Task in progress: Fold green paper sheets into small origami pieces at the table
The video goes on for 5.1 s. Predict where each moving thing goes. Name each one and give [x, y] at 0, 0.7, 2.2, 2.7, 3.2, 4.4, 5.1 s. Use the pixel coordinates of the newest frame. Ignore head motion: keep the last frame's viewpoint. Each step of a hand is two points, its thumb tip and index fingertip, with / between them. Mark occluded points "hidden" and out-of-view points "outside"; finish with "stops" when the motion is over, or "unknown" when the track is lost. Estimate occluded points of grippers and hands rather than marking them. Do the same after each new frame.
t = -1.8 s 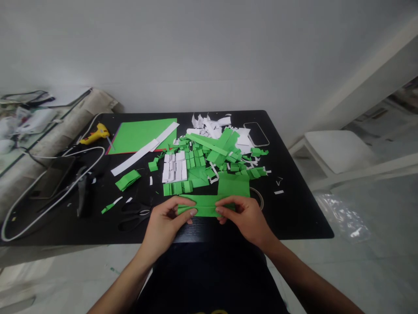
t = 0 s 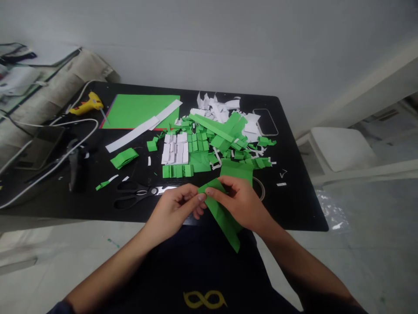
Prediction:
small folded green paper strip: [221, 213] [227, 221] [218, 217] [207, 195] [205, 195] stops
left hand: [207, 196]/[204, 205] [208, 197]/[204, 210] [204, 189]/[200, 201] [185, 180]/[183, 190] [184, 185]/[179, 194] [198, 189]/[189, 194] [180, 189]/[186, 192]
right hand: [204, 189]/[210, 197] [204, 190]/[207, 194] [200, 204]/[201, 211] [212, 206]/[216, 210] [217, 204]/[223, 207] [209, 196]/[222, 188] [223, 194]/[218, 191]

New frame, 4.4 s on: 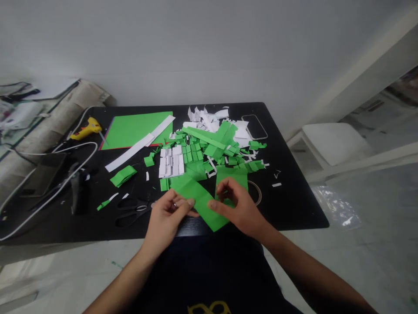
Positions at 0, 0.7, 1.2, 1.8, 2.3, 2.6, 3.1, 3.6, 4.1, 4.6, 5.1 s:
small folded green paper strip: [201, 201] [199, 203] [204, 212] [195, 206] [196, 206] [199, 208] [205, 212] [208, 210] [209, 212] [205, 208] [197, 208]
left hand: [195, 199]/[187, 204] [177, 201]/[183, 203] [181, 214]/[193, 220] [190, 205]/[191, 198] [190, 204]/[193, 199] [191, 204]/[193, 195] [194, 207]/[192, 197] [197, 208]/[195, 199] [195, 206]/[196, 198] [189, 203]/[188, 194] [192, 202]/[195, 202]
right hand: [205, 204]/[218, 195] [218, 201]/[214, 199] [209, 211]/[205, 197] [196, 208]/[197, 217] [197, 208]/[198, 213] [197, 203]/[197, 212] [195, 202]/[195, 204] [197, 197]/[198, 199] [196, 197]/[198, 199] [196, 204]/[198, 205] [196, 205]/[194, 208]

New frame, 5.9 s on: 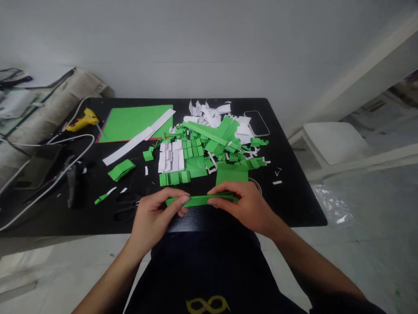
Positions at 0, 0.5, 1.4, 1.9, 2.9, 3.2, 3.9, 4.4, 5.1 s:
small folded green paper strip: [199, 201] [203, 200] [196, 205] [199, 208] [201, 202] [203, 203] [196, 198] [199, 206] [199, 217]
left hand: [187, 197]/[189, 197] [194, 199]/[200, 197] [196, 195]/[197, 196] [200, 198]/[202, 199] [203, 209]/[196, 206] [204, 210]/[200, 204] [205, 210]/[193, 203] [200, 202]/[193, 208] [191, 201]/[197, 203]
right hand: [207, 202]/[206, 196] [205, 200]/[205, 194] [202, 198]/[207, 193] [201, 193]/[202, 196] [207, 190]/[207, 188] [207, 194]/[207, 192] [200, 208]/[202, 203] [198, 209]/[205, 206] [209, 200]/[204, 204]

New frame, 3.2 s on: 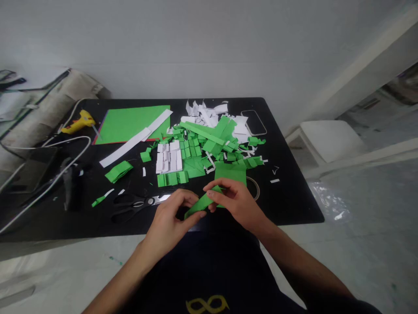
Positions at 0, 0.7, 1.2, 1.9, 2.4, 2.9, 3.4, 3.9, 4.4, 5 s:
small folded green paper strip: [201, 203] [194, 198] [198, 207] [198, 217] [199, 208] [201, 196] [193, 167] [193, 162] [191, 154] [204, 160]
left hand: [202, 210]/[198, 204] [203, 210]/[191, 204] [198, 202]/[191, 208] [189, 202]/[195, 203] [196, 201]/[191, 188] [201, 211]/[200, 197] [187, 172]/[189, 170] [188, 162]/[188, 161] [186, 156]/[185, 156] [195, 167]/[199, 164]
right hand: [205, 194]/[204, 192] [197, 208]/[200, 203] [195, 209]/[202, 207] [206, 200]/[202, 204] [201, 205]/[205, 188] [205, 193]/[203, 191] [207, 168]/[203, 164] [203, 175]/[195, 168] [207, 161]/[203, 147] [214, 159]/[205, 157]

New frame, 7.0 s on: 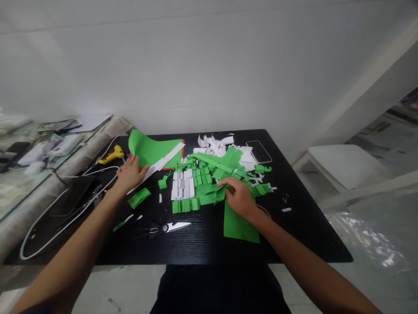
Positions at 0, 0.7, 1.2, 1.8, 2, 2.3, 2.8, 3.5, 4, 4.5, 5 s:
small folded green paper strip: [217, 189] [218, 201] stops
large green paper sheet: [154, 151] [146, 90] [287, 37] [228, 102] [235, 93] [233, 98] [228, 153] [229, 157] [216, 165] [229, 164] [237, 159]
left hand: [148, 163]/[138, 153] [133, 139]/[123, 105] [204, 140]/[186, 88] [181, 124]/[157, 93] [193, 131]/[186, 117] [189, 131]/[179, 116] [177, 123]/[178, 125] [182, 126]/[177, 131] [183, 130]/[184, 136] [195, 131]/[202, 121] [209, 143]/[200, 150]
right hand: [228, 189]/[217, 188] [223, 182]/[215, 175] [240, 113]/[253, 91] [264, 109]/[272, 108] [270, 104]/[275, 103] [257, 114]/[272, 98] [261, 120]/[263, 127] [255, 121]/[260, 121] [253, 126]/[251, 117] [227, 155]/[225, 130] [239, 136]/[243, 116]

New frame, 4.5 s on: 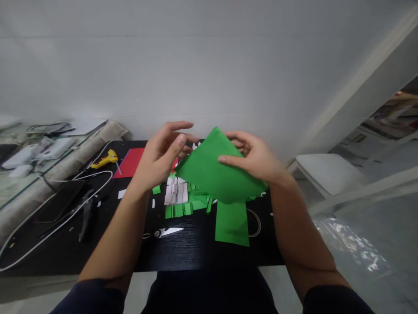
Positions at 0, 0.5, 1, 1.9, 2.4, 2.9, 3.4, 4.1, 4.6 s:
large green paper sheet: [219, 169] [224, 165] [223, 175] [205, 176] stops
left hand: [189, 139]/[195, 130] [201, 150]/[194, 156] [198, 149]/[194, 133] [205, 154]/[202, 146] [204, 154]/[206, 145] stops
right hand: [218, 161]/[216, 139] [228, 144]/[232, 126] [229, 142]/[238, 118] [213, 153]/[210, 146] [213, 151]/[209, 140] [213, 151]/[208, 143] stops

